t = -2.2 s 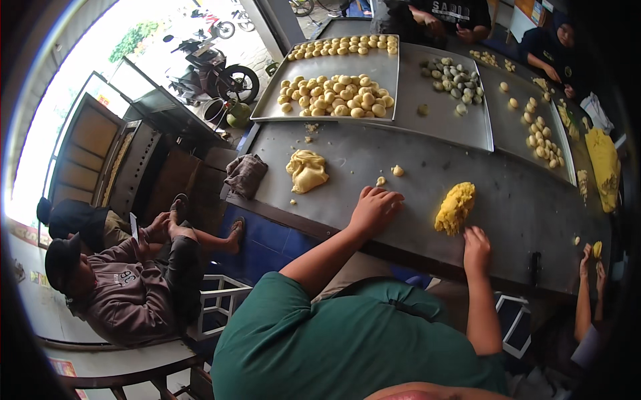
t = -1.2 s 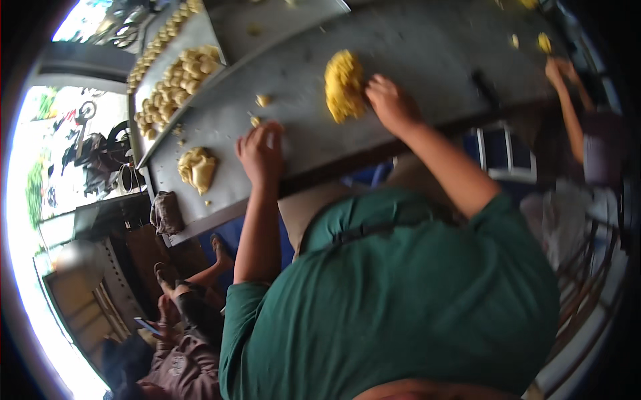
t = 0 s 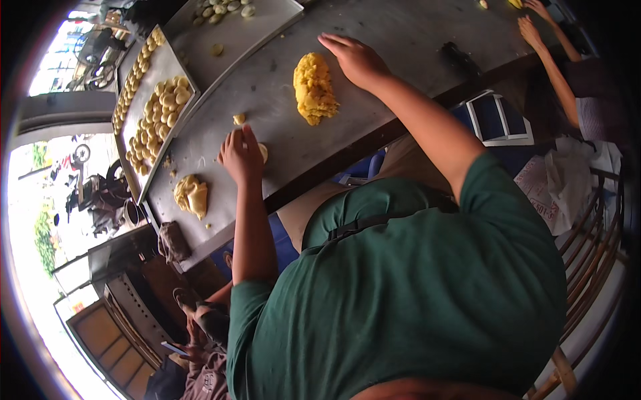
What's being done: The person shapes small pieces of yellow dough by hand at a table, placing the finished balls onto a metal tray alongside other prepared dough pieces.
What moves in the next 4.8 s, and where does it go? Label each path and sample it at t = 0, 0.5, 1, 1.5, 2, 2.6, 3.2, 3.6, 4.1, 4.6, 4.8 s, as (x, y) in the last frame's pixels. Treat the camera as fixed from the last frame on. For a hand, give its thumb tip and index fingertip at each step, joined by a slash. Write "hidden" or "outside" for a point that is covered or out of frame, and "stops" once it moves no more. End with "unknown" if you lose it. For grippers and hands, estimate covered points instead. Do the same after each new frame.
pale dough wrapper: (261, 153) (258, 156) (262, 156) (263, 161) (315, 111) (300, 133) hidden hidden hidden hidden hidden
left hand: (248, 129)/(247, 134) (254, 158)/(247, 153) (255, 155)/(247, 147) (252, 159)/(250, 159) (277, 113)/(306, 97) (321, 139)/(308, 123) (329, 155)/(317, 140) (329, 156)/(308, 143) (324, 153)/(309, 131) (326, 148)/(312, 135) (329, 143)/(314, 135)
right hand: (339, 54)/(327, 45) (334, 80)/(317, 69) (358, 93)/(355, 85) (375, 102)/(362, 87) (326, 115)/(320, 100) (313, 141)/(304, 133) (317, 144)/(312, 141) (321, 150)/(308, 146) (315, 147)/(305, 144) (311, 143)/(311, 123) (307, 140)/(307, 109)

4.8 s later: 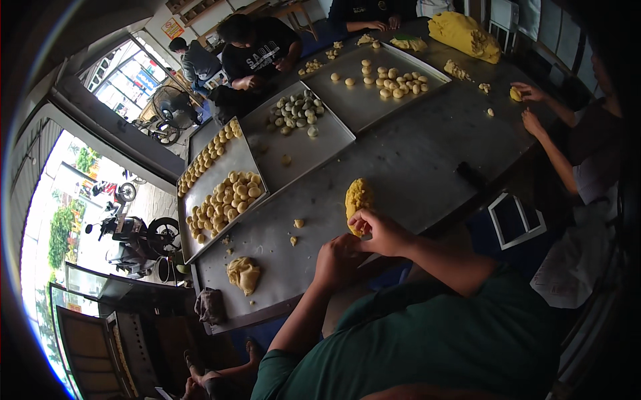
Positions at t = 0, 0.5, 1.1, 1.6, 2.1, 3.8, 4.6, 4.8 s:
pale dough piece: (298, 223) (298, 223) (298, 223) (298, 223) (298, 223) (298, 223) (295, 236) (294, 236)
left hand: (367, 251)/(356, 245) (332, 233)/(314, 211) (330, 226)/(315, 211) (327, 224)/(310, 210) (321, 246)/(306, 226) (288, 250)/(282, 247) (293, 236)/(290, 235) (292, 237)/(291, 235)
right hand: (351, 247)/(353, 224) (349, 233)/(338, 235) (347, 238)/(343, 235) (347, 237)/(342, 237) (370, 204)/(371, 195) (380, 195)/(381, 195) stops

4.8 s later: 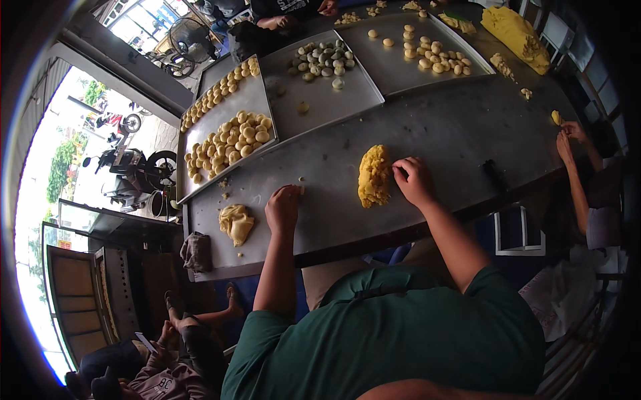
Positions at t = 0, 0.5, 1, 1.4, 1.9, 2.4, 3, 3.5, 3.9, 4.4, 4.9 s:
pale dough piece: (299, 190) (298, 196) hidden hidden hidden hidden hidden hidden hidden (305, 210) (363, 205)
small yellow filling piece: hidden hidden hidden hidden hidden hidden hidden hidden (386, 201) (420, 195) (373, 199)
left hand: (296, 190)/(295, 188) (287, 205)/(288, 195) (319, 210)/(316, 204) (329, 210)/(324, 202) (323, 207)/(320, 203) (319, 208)/(315, 202) (310, 205)/(306, 201) (329, 167)/(321, 172) (322, 173)/(317, 175) (301, 208)/(295, 206) (356, 211)/(359, 193)
right hand: (396, 170)/(396, 167) (371, 196)/(367, 181) (387, 186)/(384, 177) (398, 184)/(391, 175) (405, 198)/(402, 189) (400, 193)/(399, 185) (399, 187)/(392, 175) (402, 186)/(397, 173) (399, 210)/(392, 194) (423, 201)/(422, 187) (373, 209)/(372, 198)

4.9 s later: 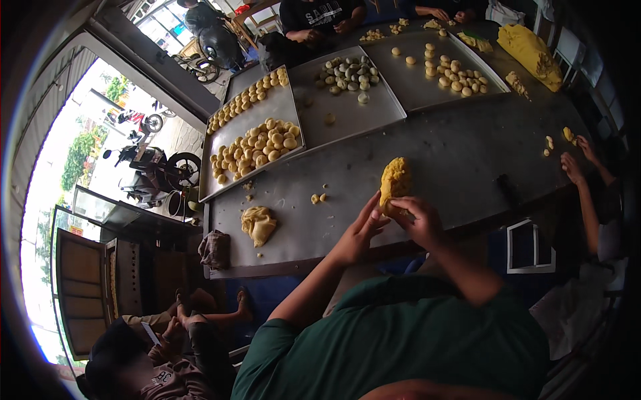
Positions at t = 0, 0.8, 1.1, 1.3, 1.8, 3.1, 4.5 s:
left hand: (375, 218)/(378, 202) (389, 229)/(381, 212) (387, 225)/(382, 209) (389, 218)/(381, 199) (392, 216)/(385, 202) (354, 209)/(341, 186) (321, 203)/(321, 198)
right hand: (391, 218)/(391, 207) (389, 227)/(381, 219) (388, 219)/(378, 213) (388, 219)/(381, 211) (381, 208)/(383, 176) (410, 190)/(414, 177) (419, 188)/(417, 184)

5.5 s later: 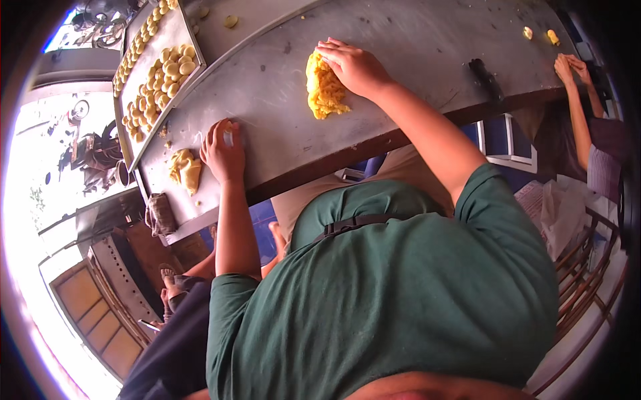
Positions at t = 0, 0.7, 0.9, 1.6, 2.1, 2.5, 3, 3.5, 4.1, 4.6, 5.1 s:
small yellow filling piece: hidden hidden hidden hidden (377, 73) (377, 76) (376, 80) (375, 85) (375, 85) (382, 72) (389, 60)
small pale dough lump: hidden hidden hidden hidden hidden (458, 54) (458, 54) (467, 108) (368, 84) (270, 80) (270, 80)
left hand: (236, 125)/(226, 121) (235, 126)/(229, 120) (234, 126)/(227, 120) (240, 123)/(233, 116) (239, 124)/(232, 119) (239, 126)/(232, 124) (237, 126)/(228, 123) (236, 124)/(230, 120) (240, 124)/(231, 118) (239, 123)/(229, 120) (244, 135)/(241, 132)
right hand: (331, 61)/(321, 51) (360, 79)/(353, 66) (351, 78)/(343, 65) (351, 73)/(340, 64) (376, 77)/(371, 64) (364, 84)/(357, 68) (364, 89)/(352, 75) (463, 108)/(467, 96) (351, 62)/(349, 41) (366, 85)/(356, 70) (379, 73)/(380, 52)

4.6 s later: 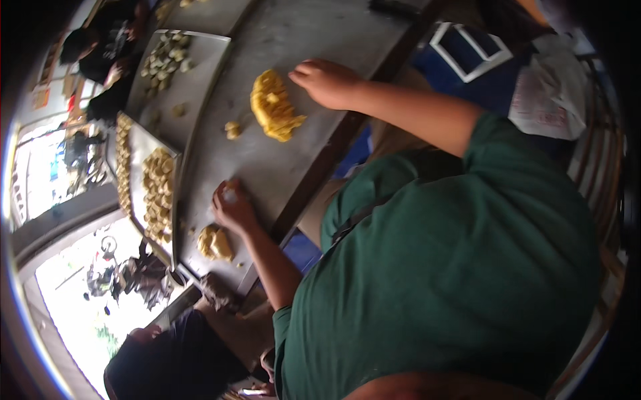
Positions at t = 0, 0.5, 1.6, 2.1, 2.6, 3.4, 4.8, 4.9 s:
small yellow filling piece: (316, 68) (314, 55) (308, 61) (309, 66) (269, 123) hidden hidden hidden
pale dough wrapper: hidden hidden hidden (241, 188) (269, 138) (266, 149) (247, 152) (252, 158)
left hand: (234, 181)/(225, 183) (242, 188)/(239, 188) (216, 164)/(216, 168) (235, 191)/(231, 192) (255, 152)/(260, 133) (290, 145)/(270, 142) (246, 146)/(214, 131) (233, 158)/(200, 142)
right hand: (309, 87)/(293, 81) (312, 70)/(300, 54) (309, 74)/(295, 61) (309, 73)/(295, 67) (275, 138)/(258, 125) (280, 154)/(266, 152) (257, 135)/(251, 139) (256, 143)/(249, 145)

